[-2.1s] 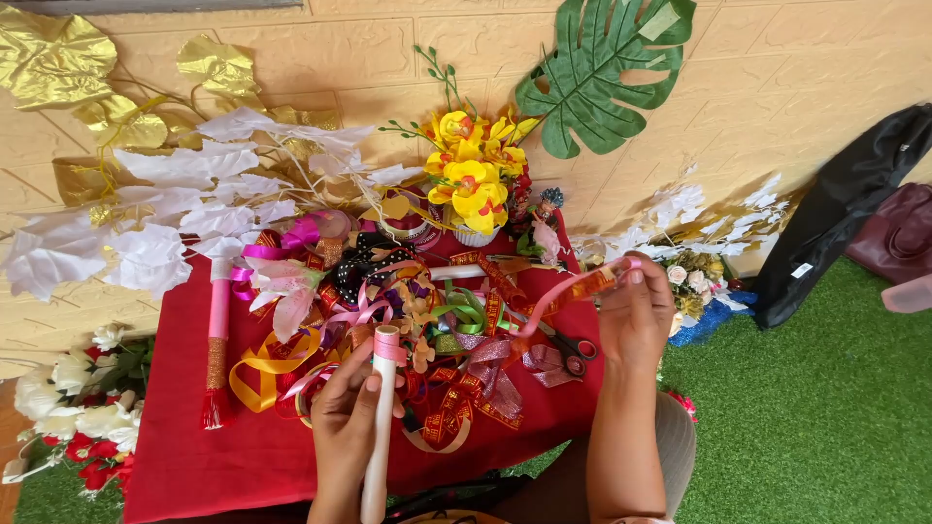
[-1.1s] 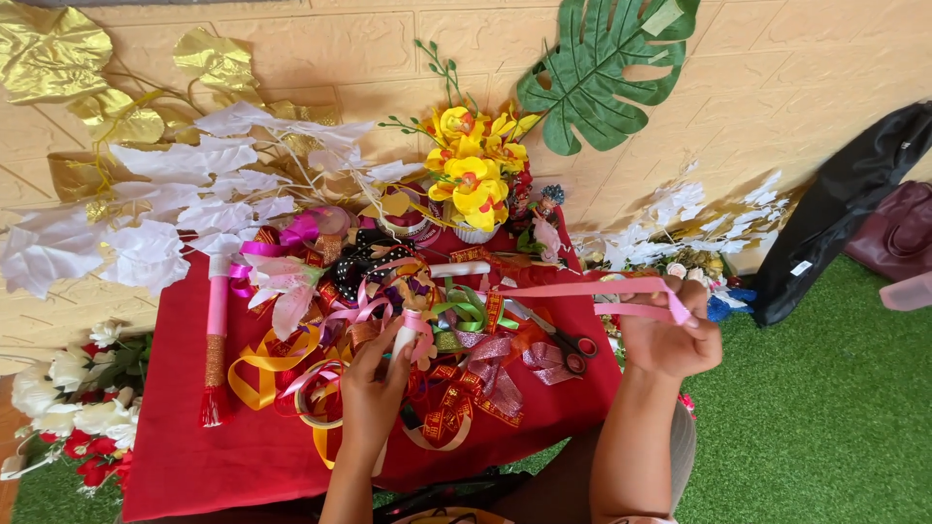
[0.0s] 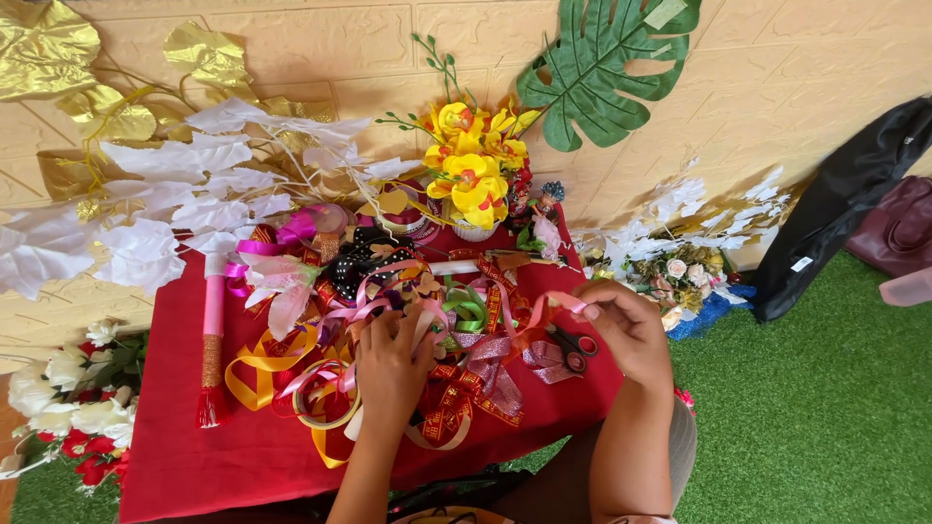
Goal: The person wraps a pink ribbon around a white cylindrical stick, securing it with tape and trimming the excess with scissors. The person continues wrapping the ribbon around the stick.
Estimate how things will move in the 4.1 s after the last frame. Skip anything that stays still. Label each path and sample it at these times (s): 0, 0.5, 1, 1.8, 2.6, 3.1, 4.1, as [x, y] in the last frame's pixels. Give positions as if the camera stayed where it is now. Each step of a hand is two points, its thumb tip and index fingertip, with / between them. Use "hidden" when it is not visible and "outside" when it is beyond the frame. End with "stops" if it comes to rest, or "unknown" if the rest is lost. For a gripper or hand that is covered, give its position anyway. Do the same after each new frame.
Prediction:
pink ribbon: [539, 309] [511, 355] [486, 354] [406, 359] [403, 378] [426, 361] [462, 305]
red ribbon with gold print: hidden hidden hidden [545, 297] [508, 303] [524, 312] [524, 312]
left hand: [429, 332]/[420, 305] [494, 327]/[512, 313] [473, 329]/[493, 310] [359, 395]/[357, 375] [406, 358]/[407, 330] [400, 359]/[407, 358] [301, 339]/[309, 331]
right hand: [584, 307]/[577, 304] [544, 361]/[523, 368] [497, 363]/[487, 343] [550, 279]/[549, 267] [483, 320]/[478, 278] [456, 376]/[457, 378] [617, 273]/[615, 280]

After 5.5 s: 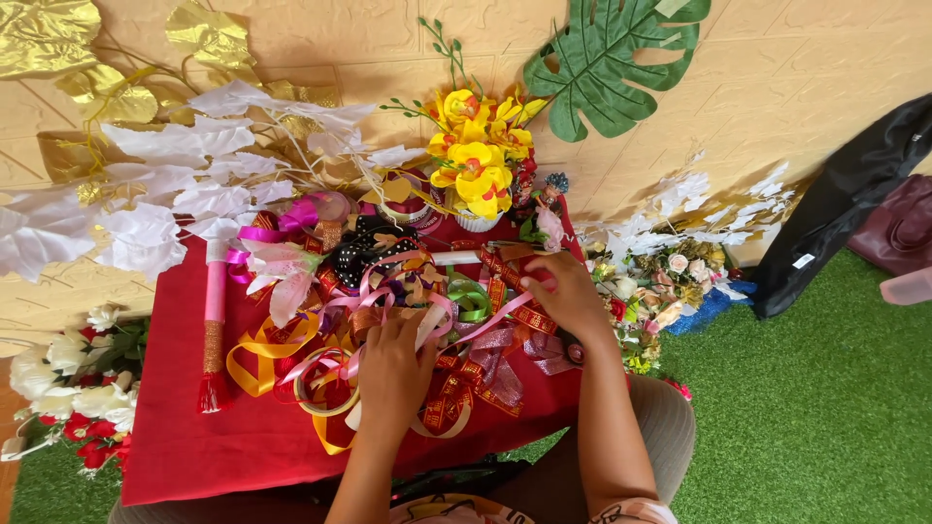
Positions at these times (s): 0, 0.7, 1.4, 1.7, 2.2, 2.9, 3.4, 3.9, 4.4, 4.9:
white cylindrical stick: [398, 364] [397, 367] [393, 362] [382, 367] [387, 362] [376, 365] [350, 371] [358, 388] [405, 401] [421, 415]
pink ribbon: [495, 316] [477, 316] [472, 293] [493, 292] [502, 293] [495, 310] [486, 317] stops
left hand: [430, 340]/[421, 315] [433, 338]/[422, 322] [424, 343]/[407, 325] [422, 343]/[402, 330] [422, 358]/[423, 330] [401, 360]/[383, 330] [368, 345]/[347, 318] [373, 354]/[365, 326] [429, 372]/[438, 345] [439, 376]/[445, 338]
right hand: [526, 285]/[525, 273] [445, 316]/[445, 300] [479, 300]/[479, 294] [529, 280]/[522, 276] [550, 260]/[545, 263] [520, 272]/[520, 250] [378, 436]/[377, 431] [390, 389]/[394, 397] [470, 345]/[463, 333] [459, 359]/[456, 342]

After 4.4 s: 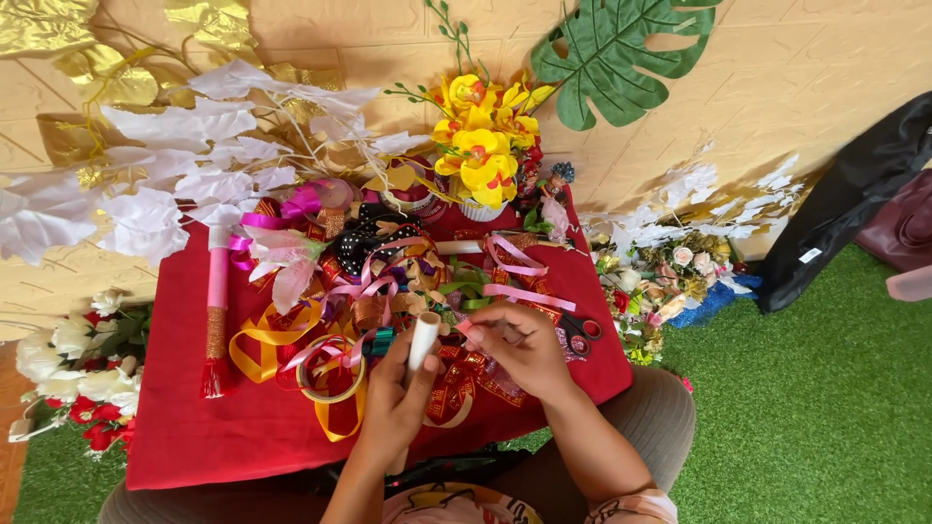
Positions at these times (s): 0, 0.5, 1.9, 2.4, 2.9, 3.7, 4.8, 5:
white cylindrical stick: [409, 389] [428, 402] [435, 405] [434, 413] [437, 416] [407, 330] [437, 381] [438, 382]
pink ribbon: [488, 301] [491, 304] [496, 314] [460, 358] [455, 355] [482, 316] [490, 311] [489, 312]
left hand: [432, 360]/[442, 334] [442, 365]/[449, 326] [445, 368]/[438, 335] [433, 367]/[453, 362] [448, 364]/[457, 355] [352, 367]/[344, 339] [452, 369]/[455, 345] [452, 368]/[460, 352]
right hand: [474, 334]/[467, 322] [463, 348]/[460, 331] [453, 366]/[453, 352] [470, 361]/[464, 338] [454, 363]/[436, 341] [503, 304]/[489, 289] [462, 359]/[463, 360] [462, 359]/[468, 366]

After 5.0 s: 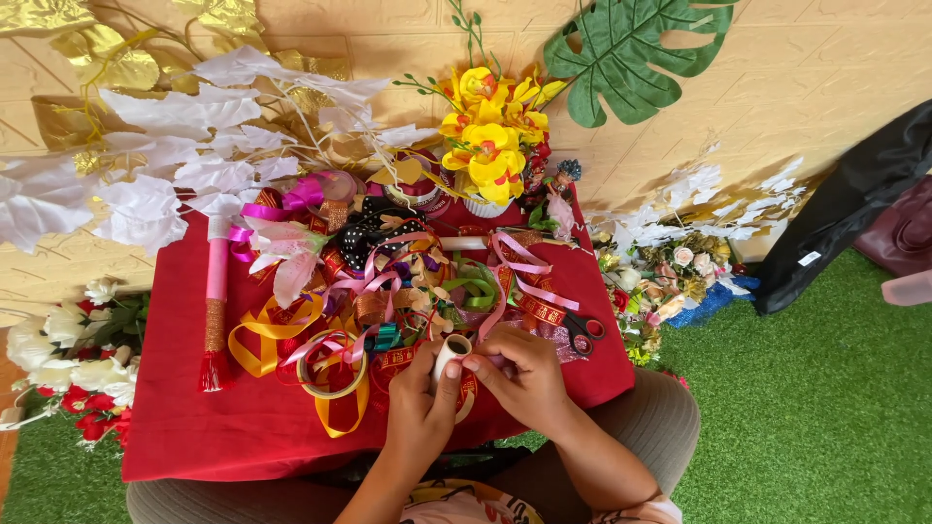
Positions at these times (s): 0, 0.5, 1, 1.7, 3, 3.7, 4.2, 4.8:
white cylindrical stick: [441, 380] [442, 385] [441, 388] [431, 412] [458, 430] [466, 406] [465, 387] [465, 383]
pink ribbon: [495, 310] [496, 310] [496, 310] [484, 326] [478, 332] [476, 329] [483, 320] [493, 313]
left hand: [455, 367]/[463, 350] [446, 364]/[465, 382] [447, 361]/[465, 386] [441, 357]/[468, 396] [469, 379]/[485, 403] [479, 371]/[485, 366] [472, 368]/[472, 361] [476, 362]/[476, 354]
right hand: [467, 358]/[472, 364] [468, 364]/[468, 356] [468, 359]/[468, 355] [464, 349]/[460, 347] [485, 365]/[481, 363] [489, 340]/[481, 328] [525, 298]/[517, 293] [512, 212]/[508, 205]

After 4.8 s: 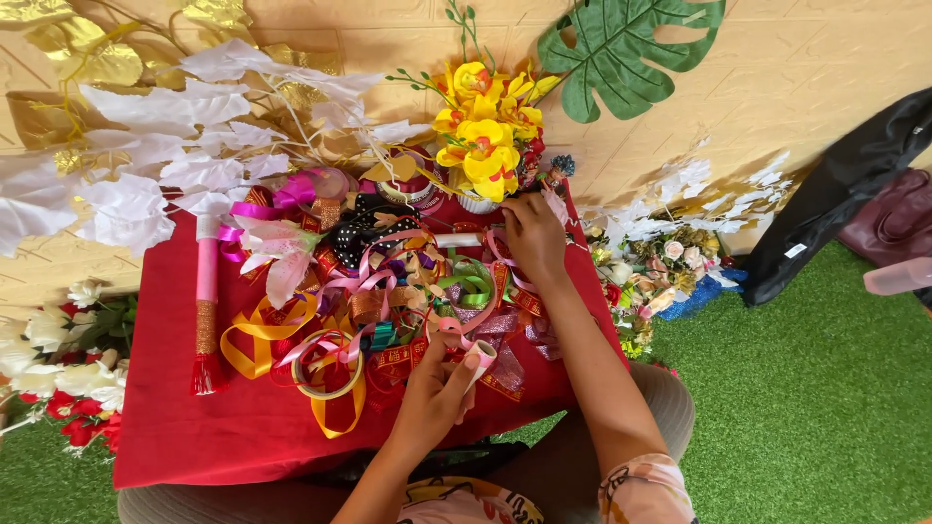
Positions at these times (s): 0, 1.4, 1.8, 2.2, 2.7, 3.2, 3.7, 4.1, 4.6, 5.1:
white cylindrical stick: [463, 381] [443, 378] [443, 376] [436, 378] [432, 387] [427, 393] stops
small piece of tape: hidden hidden [497, 232] [487, 239] [481, 368] [466, 367] [463, 362] stops
left hand: [474, 359]/[473, 352] [456, 359]/[453, 348] [455, 358]/[451, 349] [450, 361]/[442, 350] [452, 364]/[444, 355] [460, 368]/[437, 361] stops
right hand: [507, 209]/[503, 202] [501, 204]/[496, 211] [500, 208]/[504, 214] [508, 241]/[509, 246] [488, 363]/[484, 364] [472, 361]/[471, 367] [472, 357]/[470, 361] [469, 354]/[468, 357] [468, 352]/[474, 360] [468, 358]/[464, 352]

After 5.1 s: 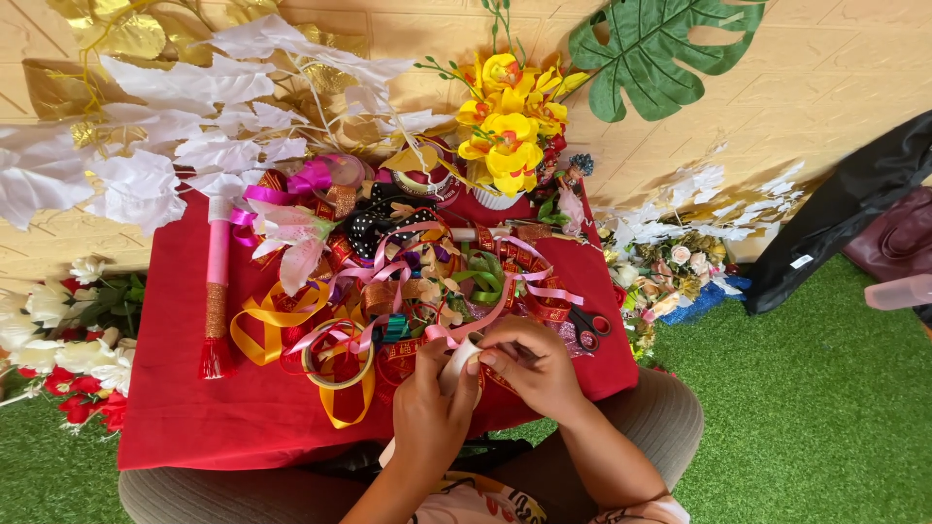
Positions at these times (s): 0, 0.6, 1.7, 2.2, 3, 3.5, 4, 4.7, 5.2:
white cylindrical stick: [434, 393] [437, 389] [448, 391] [449, 391] [415, 368] [393, 363] [390, 368] [388, 387] [414, 413]
red and black scissors: [580, 320] [580, 320] [580, 320] [580, 320] [575, 326] [573, 328] [577, 307] [597, 326] [560, 363]
left hand: [475, 367]/[450, 348] [467, 364]/[449, 347] [486, 369]/[455, 343] [467, 356]/[456, 350] [420, 343]/[418, 342] [388, 327]/[390, 322] [388, 327]/[389, 322] [376, 335]/[377, 321] [404, 344]/[415, 340]
right hand: [483, 353]/[478, 347] [481, 353]/[482, 340] [485, 360]/[490, 359] [482, 362]/[487, 359] [546, 296]/[545, 280] [570, 319]/[581, 318] [588, 318]/[595, 311] [613, 343]/[624, 341] [569, 373]/[553, 357]

